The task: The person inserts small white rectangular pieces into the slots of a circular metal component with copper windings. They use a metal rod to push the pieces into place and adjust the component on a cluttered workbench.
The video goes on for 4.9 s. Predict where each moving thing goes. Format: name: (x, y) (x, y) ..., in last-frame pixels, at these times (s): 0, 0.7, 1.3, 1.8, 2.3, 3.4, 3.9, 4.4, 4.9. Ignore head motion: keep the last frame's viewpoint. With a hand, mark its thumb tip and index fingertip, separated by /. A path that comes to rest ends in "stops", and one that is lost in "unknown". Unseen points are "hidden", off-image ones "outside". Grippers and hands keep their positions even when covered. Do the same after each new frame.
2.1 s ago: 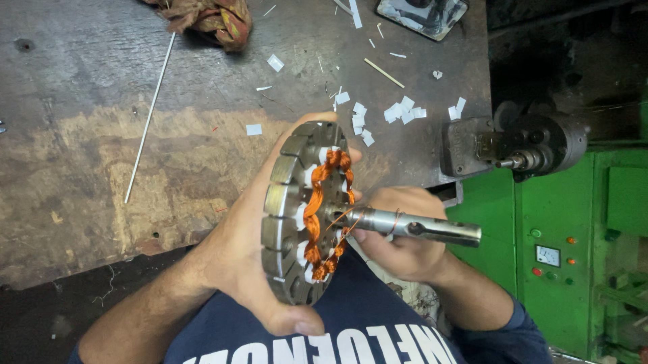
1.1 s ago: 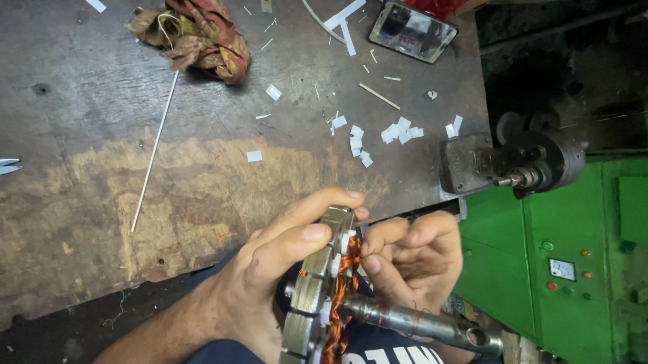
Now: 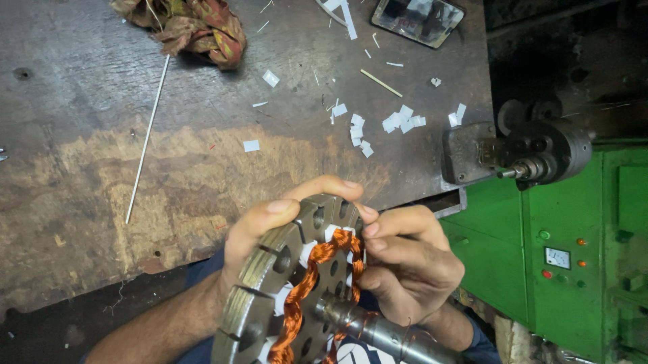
round metal stator with copper windings and shaft: (299, 293) (305, 294) (314, 288) (314, 292) (303, 290) (298, 251) (304, 257) stops
left hand: (285, 199)/(354, 199) (288, 205)/(358, 206) (344, 352)/(315, 218) outside/(315, 231) (337, 348)/(295, 213) outside/(304, 159) outside/(288, 167) outside/(294, 172) outside/(311, 161)
right hand: (364, 280)/(374, 244) (361, 284)/(375, 251) (377, 266)/(383, 237) (374, 258)/(370, 248) (371, 261)/(375, 249) outside outside/(405, 363) (424, 272)/(408, 292) outside/(375, 355)

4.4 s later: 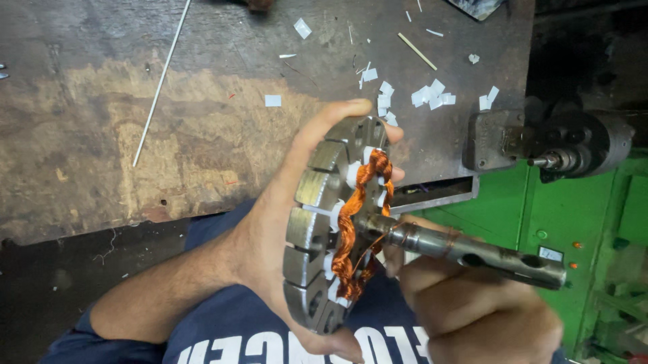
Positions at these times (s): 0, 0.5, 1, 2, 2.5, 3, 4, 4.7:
round metal stator with copper windings and shaft: (339, 222) (342, 217) (339, 217) (332, 214) (339, 223) (350, 211) (352, 207) (343, 219)
left hand: (341, 353)/(338, 124) (335, 350)/(355, 116) (335, 355)/(344, 119) (327, 351)/(346, 122) (328, 348)/(346, 131) (333, 342)/(368, 123) (333, 336)/(379, 149) (315, 339)/(362, 132)
right hand: (443, 253)/(426, 270) (359, 338)/(398, 327) (398, 349)/(404, 312) (360, 261)/(382, 284) (404, 283)/(408, 237) (421, 330)/(434, 315) (389, 284)/(410, 291) (385, 258)/(413, 257)

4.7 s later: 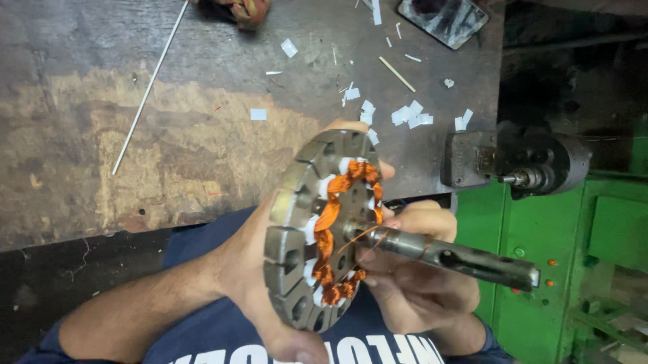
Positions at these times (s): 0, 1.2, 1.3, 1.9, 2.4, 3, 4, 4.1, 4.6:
round metal stator with copper windings and shaft: (324, 230) (313, 233) (314, 234) (306, 204) (243, 144) (259, 143) (268, 132) stops
small white rectangular piece: hidden hidden hidden hidden hidden (365, 186) (284, 139) (283, 141) (299, 127)
left hand: (293, 345)/(344, 148) (298, 354)/(340, 180) (302, 360)/(341, 177) (306, 305)/(334, 176) (270, 177)/(214, 102) (264, 150)/(244, 121) (277, 140)/(272, 108) (276, 139)/(271, 109) (284, 138)/(280, 105)
right hand: (366, 271)/(391, 268) (372, 259)/(400, 239) (365, 257)/(399, 237) (374, 238)/(398, 178) (361, 166)/(370, 152) (352, 209)/(361, 190) (287, 150)/(281, 125) (285, 151)/(279, 127) (303, 138)/(303, 127)

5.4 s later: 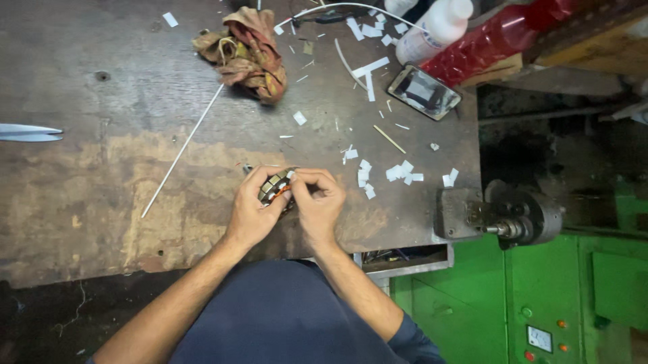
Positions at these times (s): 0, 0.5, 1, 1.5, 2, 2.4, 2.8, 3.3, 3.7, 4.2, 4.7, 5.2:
small white rectangular piece: hidden (408, 178) (406, 188) (372, 245) (339, 206) (341, 199) stops
small white rectangular piece: hidden hidden hidden hidden hidden hidden (376, 217) (343, 209) (291, 179) hidden hidden hidden
left hand: (289, 190)/(287, 168) (288, 187)/(284, 168) (281, 182)/(272, 173) (279, 179)/(272, 171) (286, 172)/(281, 167) (284, 176)/(277, 170) (281, 180)/(275, 175) (286, 190)/(276, 170) (293, 185)/(288, 168) (289, 185)/(280, 178) (283, 186)/(274, 178) (279, 181)/(270, 176)
right hand: (294, 177)/(293, 177) (287, 178)/(289, 175) (370, 224)/(394, 195) (366, 256)/(364, 245) (337, 207)/(340, 200) (378, 198)/(389, 181) (355, 255)/(371, 222) (348, 215)/(350, 208) (296, 185)/(295, 184) (377, 178)/(373, 172) (357, 253)/(380, 219) (405, 198)/(404, 195)

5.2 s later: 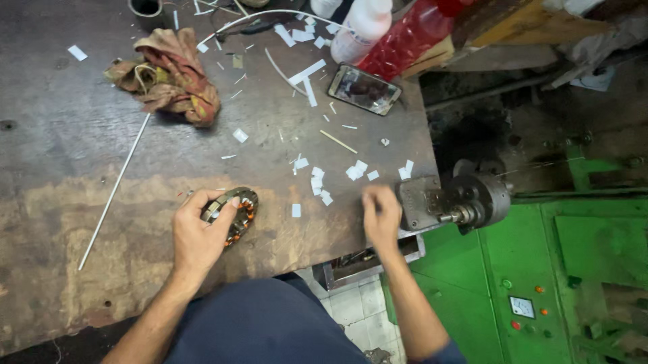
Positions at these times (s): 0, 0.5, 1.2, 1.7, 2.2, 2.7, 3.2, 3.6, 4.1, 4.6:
small white rectangular piece: hidden hidden hidden hidden hidden (286, 177) (237, 195) hidden hidden hidden
right hand: (367, 195)/(366, 192) (362, 112)/(368, 100) (362, 114)/(373, 98) (365, 113)/(371, 102) (380, 105)/(383, 100) (288, 185)/(289, 179) (237, 198)/(237, 198) (323, 176)/(321, 169) (332, 262)/(338, 235) (340, 233)/(341, 229)

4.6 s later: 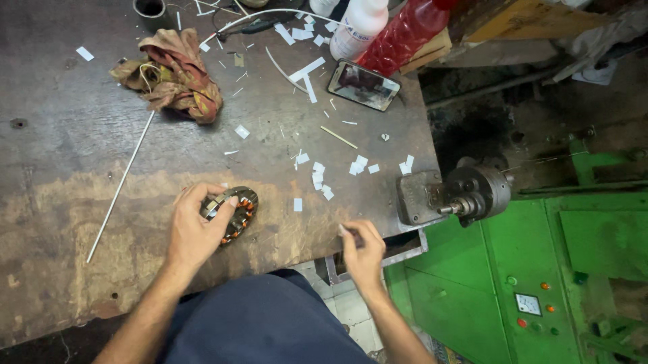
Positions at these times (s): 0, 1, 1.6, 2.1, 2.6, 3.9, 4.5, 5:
small white rectangular piece: (342, 230) (240, 196) hidden hidden hidden hidden hidden hidden
small white rectangular piece: hidden hidden (357, 169) (354, 172) (342, 225) hidden hidden hidden
small white rectangular piece: hidden hidden hidden hidden (358, 168) (358, 168) (359, 166) (341, 240)
right hand: (343, 231)/(344, 227) (243, 200)/(244, 198) (260, 197)/(267, 191) (332, 210)/(353, 179) (339, 260)/(341, 235) (239, 199)/(239, 198) (346, 178)/(357, 162) (341, 258)/(338, 244)

